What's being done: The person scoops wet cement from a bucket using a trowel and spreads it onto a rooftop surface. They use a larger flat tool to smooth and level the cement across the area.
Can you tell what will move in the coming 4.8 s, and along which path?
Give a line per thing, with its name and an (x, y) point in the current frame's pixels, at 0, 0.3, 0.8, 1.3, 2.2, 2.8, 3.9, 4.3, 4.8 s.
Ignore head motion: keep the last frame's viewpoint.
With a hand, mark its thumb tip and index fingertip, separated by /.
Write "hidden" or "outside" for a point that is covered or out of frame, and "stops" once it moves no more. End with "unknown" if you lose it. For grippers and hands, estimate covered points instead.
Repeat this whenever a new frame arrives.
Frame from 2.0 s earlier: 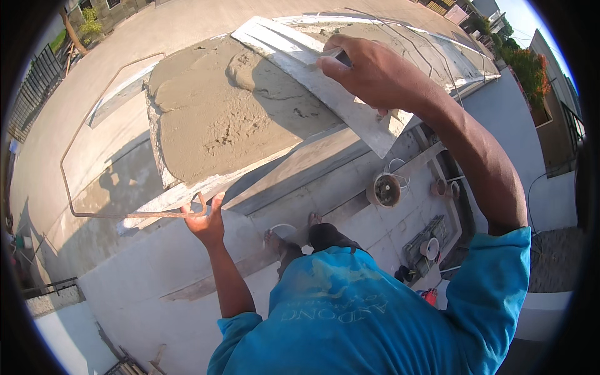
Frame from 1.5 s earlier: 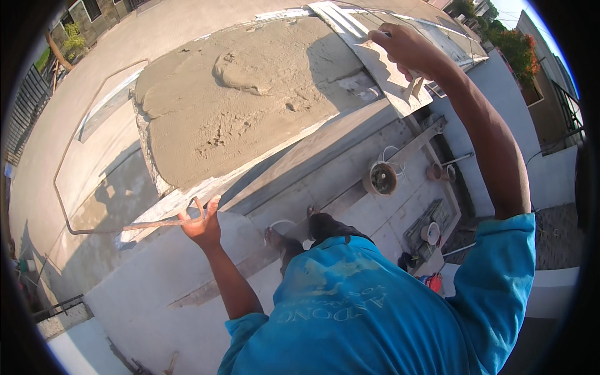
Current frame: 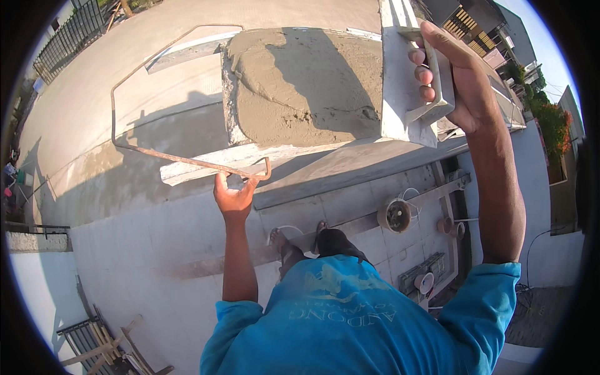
white plastering float: (411, 75) (286, 99) (302, 120) (384, 104) (402, 92) (424, 88) (279, 121) (347, 100) (296, 118)
left hand: (256, 176)/(234, 167) (253, 175)/(224, 162) (205, 193)/(177, 184) (169, 195)/(156, 182) (258, 173)/(212, 163) (259, 172)/(207, 159) (262, 165)/(224, 160) (271, 163)/(220, 151) (264, 166)/(216, 156)
right hand: (431, 23)/(412, 37) (266, 47)/(251, 56) (272, 57)/(272, 77) (372, 68)/(368, 77) (414, 60)/(404, 75) (429, 64)/(420, 74) (272, 61)/(273, 87) (334, 41)/(325, 48) (260, 64)/(252, 83)

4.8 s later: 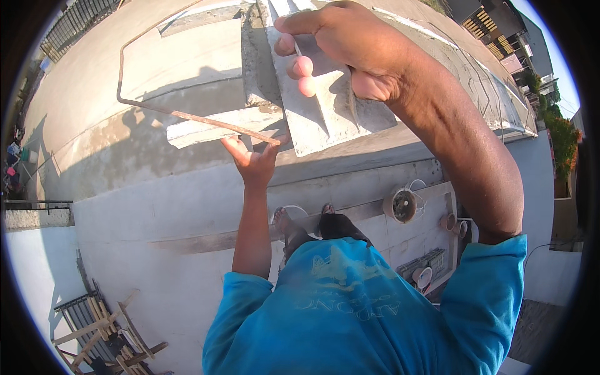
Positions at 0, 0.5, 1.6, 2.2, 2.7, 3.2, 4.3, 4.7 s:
white plastering float: (321, 82) (416, 95) (308, 88) (454, 92) (502, 104) (528, 128) (486, 101) (496, 102)
cement-coated bent rod clamp: (478, 84) (478, 84) (478, 84) (478, 84) (478, 84) (487, 98) (389, 62) (381, 65)
left hand: (276, 138)/(227, 125) (271, 137)/(206, 131) (257, 138)/(212, 128) (254, 139)/(209, 135) (414, 175)/(422, 174) (461, 120)/(475, 118) (425, 118)/(417, 108) (418, 121)/(414, 113)
right hand: (285, 24)/(275, 42) (409, 47)/(398, 58) (284, 51)/(276, 66) (453, 61)/(443, 71) (498, 80)/(496, 91) (543, 106)/(532, 105) (492, 88)/(484, 89) (508, 86)/(499, 91)

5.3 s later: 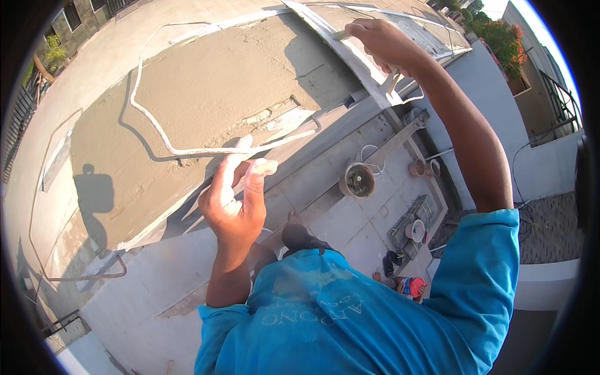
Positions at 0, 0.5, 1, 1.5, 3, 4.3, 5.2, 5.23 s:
white plastering float: (349, 54) (346, 55) (283, 86) (290, 49) (364, 52) (416, 61) (296, 78) (283, 77)
cement-coated bent rod clamp: (164, 139) (174, 136) (172, 139) (163, 147) (142, 138) (237, 35) (374, 27) (374, 27)
left hand: (259, 164)/(246, 141) (246, 161)/(247, 143) (242, 159)/(243, 139) (236, 163)/(244, 147) (226, 159)/(251, 159) (317, 109)/(300, 76) (335, 182)/(339, 165) (321, 188)/(324, 173)
right hand: (348, 28)/(349, 40) (346, 38)/(350, 36) (294, 51)/(293, 49) (303, 39)/(303, 23) (352, 27)/(353, 30) (414, 49)/(399, 33) (295, 32)/(297, 48) (285, 35)/(290, 48)

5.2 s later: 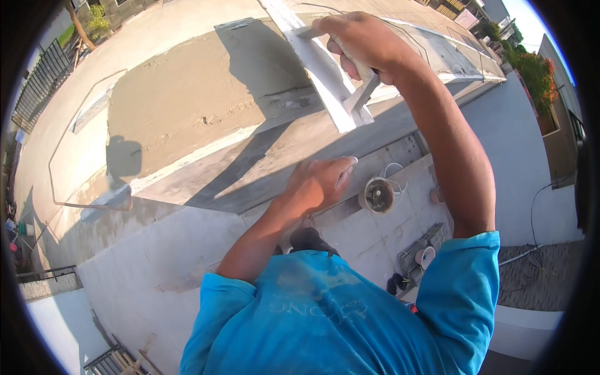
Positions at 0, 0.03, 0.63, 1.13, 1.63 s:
white plastering float: (321, 67) (310, 66) (289, 74) (308, 64) (200, 110)
left hand: (347, 173)/(354, 157) (333, 177)/(338, 163) (223, 181)/(223, 170) stops
right hand: (323, 27)/(325, 43) (314, 29)/(320, 42) (269, 33)/(283, 44) (297, 32)/(310, 44) (185, 68)/(200, 75)

